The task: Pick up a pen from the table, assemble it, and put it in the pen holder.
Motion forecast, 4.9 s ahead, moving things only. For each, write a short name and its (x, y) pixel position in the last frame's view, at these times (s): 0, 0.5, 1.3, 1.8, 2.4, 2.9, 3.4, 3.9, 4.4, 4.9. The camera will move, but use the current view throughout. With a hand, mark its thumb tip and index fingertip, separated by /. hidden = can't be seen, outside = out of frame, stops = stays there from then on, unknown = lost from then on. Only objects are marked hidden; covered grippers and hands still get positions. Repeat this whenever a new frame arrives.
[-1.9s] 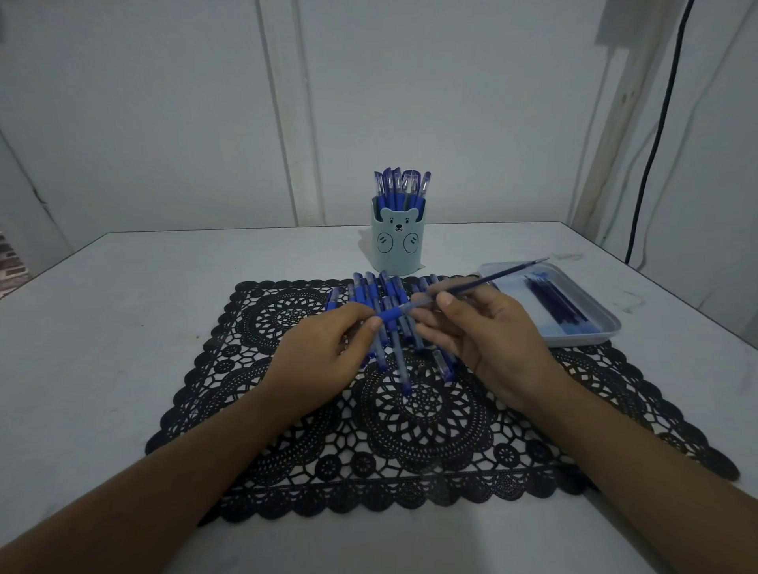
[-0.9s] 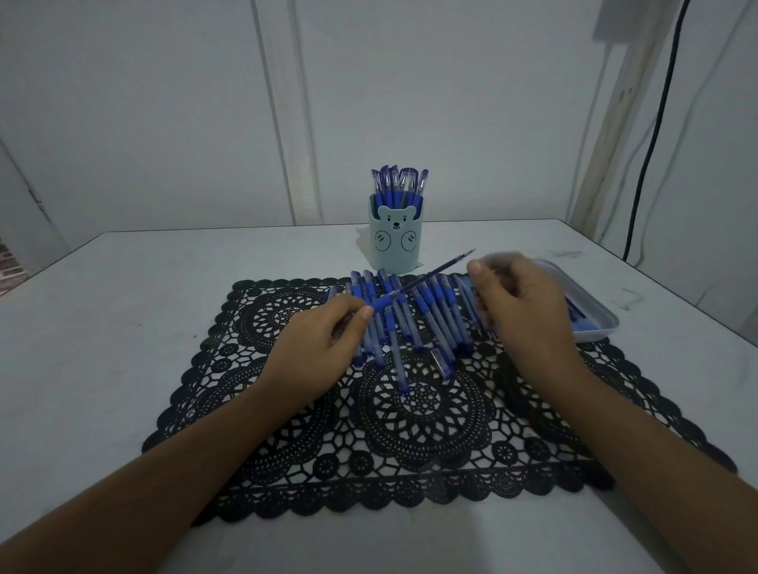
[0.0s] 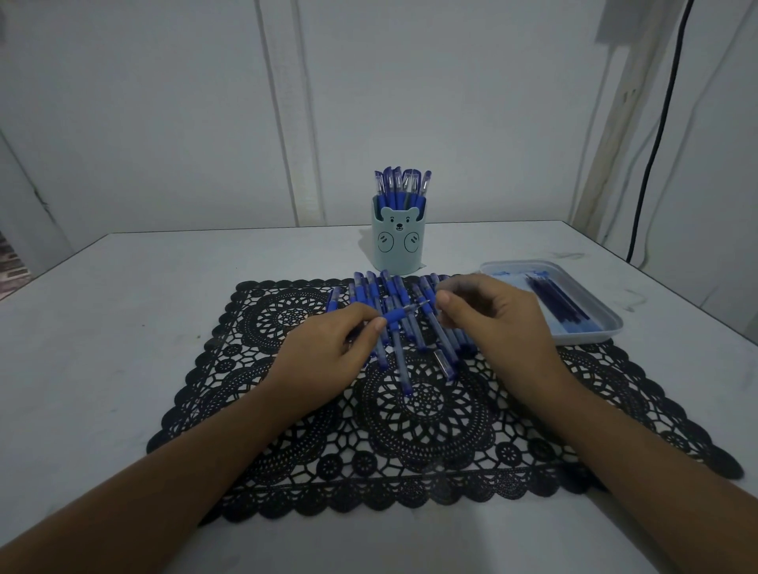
blue gel pen: (387, 318) (393, 325) (400, 336) (398, 335) (382, 313) (382, 312) (389, 320) (401, 332) (397, 341) (404, 318)
clear and blue pen cap: (445, 363) (445, 363) (445, 363) (445, 363) (450, 327) (453, 300) (442, 307) (435, 321) (432, 331) (427, 307)
left hand: (380, 318)/(385, 325) (389, 326)/(390, 332) (395, 331)/(400, 336) (392, 330)/(397, 335) (383, 315)/(381, 312) (375, 317)/(377, 313) (385, 324)/(386, 319) (392, 335)/(396, 328) (390, 340)/(393, 344) (398, 325)/(398, 310)
right hand: (436, 293)/(432, 290) (419, 310)/(415, 309) (417, 316)/(428, 340) (421, 314)/(432, 342) (420, 334)/(447, 349) (447, 296)/(440, 301) (437, 299)/(429, 303) (421, 316)/(414, 319) (413, 331)/(404, 331) (426, 303)/(423, 286)

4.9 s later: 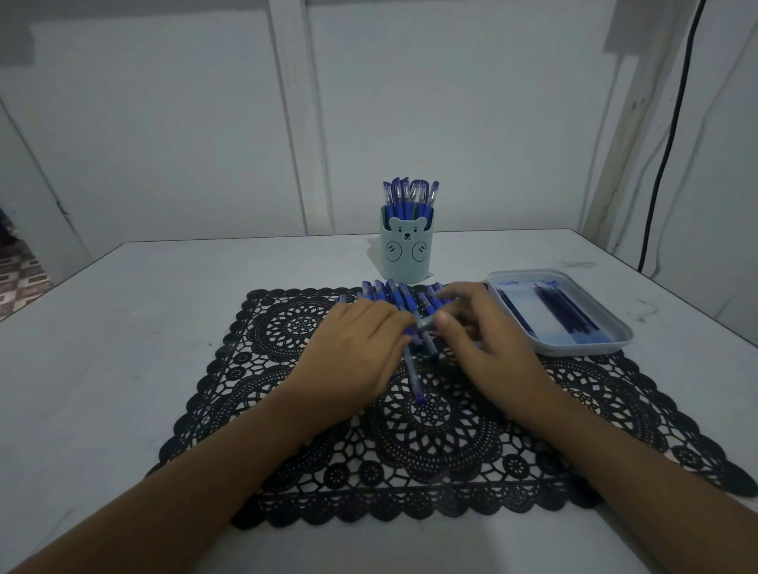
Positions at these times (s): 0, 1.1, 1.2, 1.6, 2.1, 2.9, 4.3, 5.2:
blue gel pen: (342, 299) (342, 299) (342, 299) (345, 320) (399, 350) (362, 342) (381, 365) (367, 355)
left hand: (404, 334)/(405, 319) (376, 180)/(378, 153) (358, 210)/(354, 199) (329, 327)/(317, 331) (384, 355)/(376, 349) (362, 338)/(361, 336) (383, 350)/(388, 351) (361, 335)/(366, 342)
right hand: (433, 314)/(430, 296) (423, 344)/(418, 315) (423, 345)/(418, 316) (425, 346)/(417, 318) (404, 360)/(405, 335) (428, 354)/(417, 329) (420, 325)/(424, 360) (420, 373)/(404, 359)

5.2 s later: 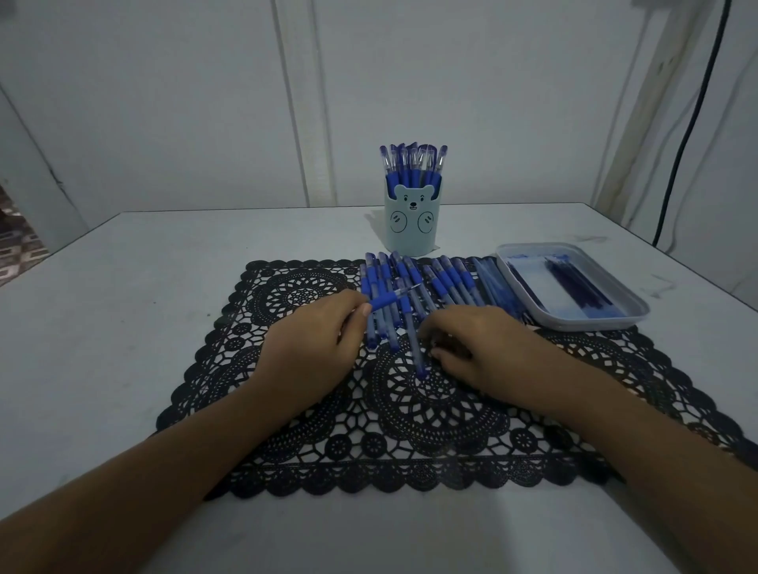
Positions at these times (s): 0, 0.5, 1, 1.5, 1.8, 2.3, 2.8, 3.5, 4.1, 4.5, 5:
blue gel pen: (374, 304) (397, 321) (367, 301) (369, 302) (370, 303) (371, 303) (375, 305) (386, 311) (389, 314) (380, 303) (380, 302)
empty translucent refill: (406, 290) (428, 316) (509, 238) (511, 282) hidden hidden hidden hidden hidden hidden hidden
dark blue ink refill: hidden hidden hidden hidden hidden (556, 273) (511, 236) (482, 265) (480, 283) (469, 266) (416, 286)
left hand: (365, 305)/(370, 313) (385, 319)/(391, 323) (358, 300)/(361, 309) (359, 301)/(361, 312) (358, 302)/(360, 314) (359, 302)/(361, 312) (365, 305)/(370, 311) (375, 314)/(383, 316) (379, 315)/(389, 314) (370, 305)/(381, 307) (370, 302)/(380, 307)
right hand: (425, 345)/(409, 331) (428, 302)/(426, 311) (535, 259)/(537, 261) (526, 251)/(523, 251) (531, 286)/(539, 290) (546, 291)/(559, 307) (483, 251)/(479, 246) (455, 268)/(453, 273) (424, 303)/(401, 295) (492, 243)/(492, 257) (430, 317)/(422, 314)

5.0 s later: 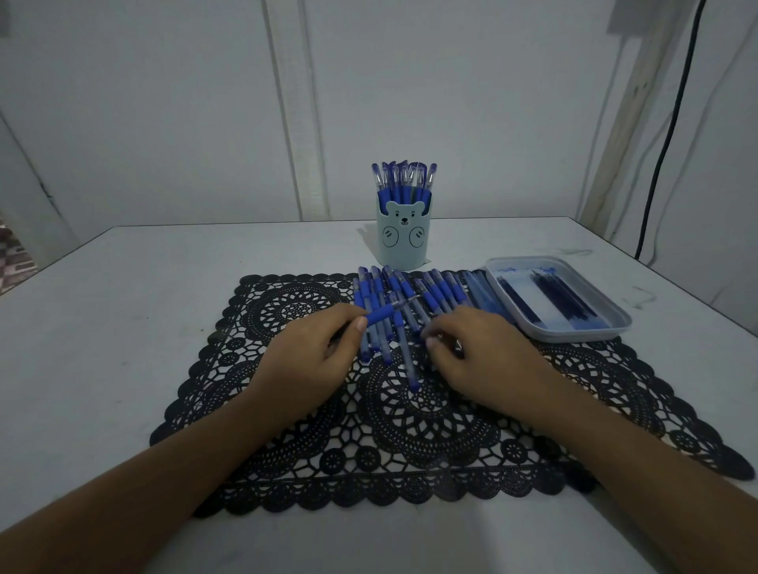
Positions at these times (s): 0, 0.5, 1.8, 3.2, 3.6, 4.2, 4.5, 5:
blue gel pen: (373, 317) (376, 322) (388, 337) (379, 327) (378, 330) (381, 337) (376, 328) (379, 345)
clear and blue pen cap: (447, 352) (447, 352) hidden (431, 351) (428, 323) (414, 340) (444, 303) (411, 336)
left hand: (363, 317)/(373, 321) (368, 324)/(375, 326) (379, 336)/(390, 339) (377, 328)/(386, 315) (374, 334)/(381, 322) (381, 340)/(389, 330) (374, 331)/(381, 321) (383, 347)/(396, 340)
right hand: (422, 331)/(414, 328) (437, 297)/(427, 298) (418, 309)/(424, 336) (418, 351)/(427, 332) (411, 327)/(404, 325) (397, 347)/(395, 359) (437, 305)/(426, 313) (401, 345)/(383, 335)

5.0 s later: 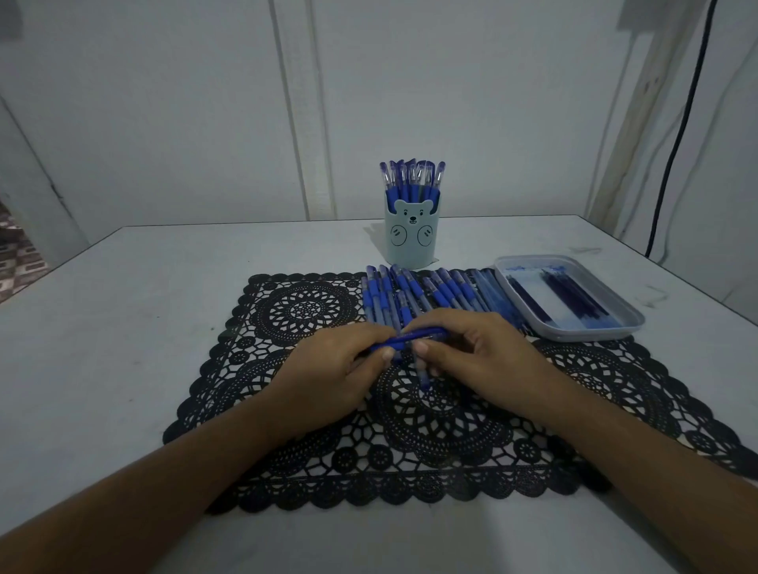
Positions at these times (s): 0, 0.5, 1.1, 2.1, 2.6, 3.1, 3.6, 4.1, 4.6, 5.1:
blue gel pen: (390, 343) (391, 336) (396, 97) hidden hidden hidden hidden hidden hidden hidden
clear and blue pen cap: (423, 335) (422, 333) (396, 50) hidden hidden hidden hidden hidden hidden hidden
blue gel pen: hidden hidden (372, 318) (372, 318) (363, 317) (394, 333) (406, 355) (390, 336) (412, 340) (410, 348)
left hand: (394, 346)/(407, 338) (415, 334)/(418, 305) (401, 67)/(398, 68) (372, 294)/(359, 307) (358, 330)/(351, 339) (395, 338)/(391, 320) (404, 352)/(411, 334) (381, 336)/(386, 324) (400, 340)/(409, 325) (400, 341)/(406, 338)
right hand: (412, 344)/(394, 334) (427, 304)/(415, 282) (425, 329)/(415, 318) (435, 332)/(429, 323) (441, 330)/(437, 319) (424, 353)/(417, 314) (417, 369)/(422, 359) (458, 328)/(464, 326) (446, 314)/(458, 365) (436, 321)/(437, 351)

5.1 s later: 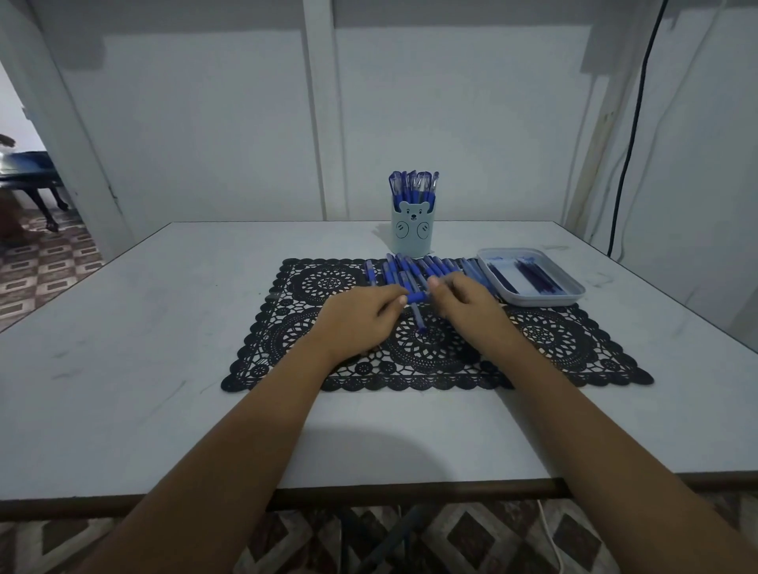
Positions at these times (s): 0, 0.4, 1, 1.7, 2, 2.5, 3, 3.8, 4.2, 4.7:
blue gel pen: (410, 298) (412, 301) (413, 301) (400, 298) (404, 298) (399, 291) stops
empty translucent refill: hidden hidden hidden (421, 292) (426, 294) (473, 268) (484, 275) hidden hidden hidden
left hand: (403, 293)/(407, 294) (405, 297)/(410, 295) (406, 297)/(411, 294) (391, 290)/(397, 293) (396, 291)/(402, 293) (391, 286)/(396, 283) stops
right hand: (428, 278)/(428, 300) (440, 279)/(434, 294) (435, 283)/(433, 303) (456, 309)/(447, 302) (456, 285)/(447, 276) (525, 267)/(520, 263) (498, 287)/(500, 279) (508, 286)/(520, 285) (514, 277)/(519, 272) (453, 266)/(452, 266)

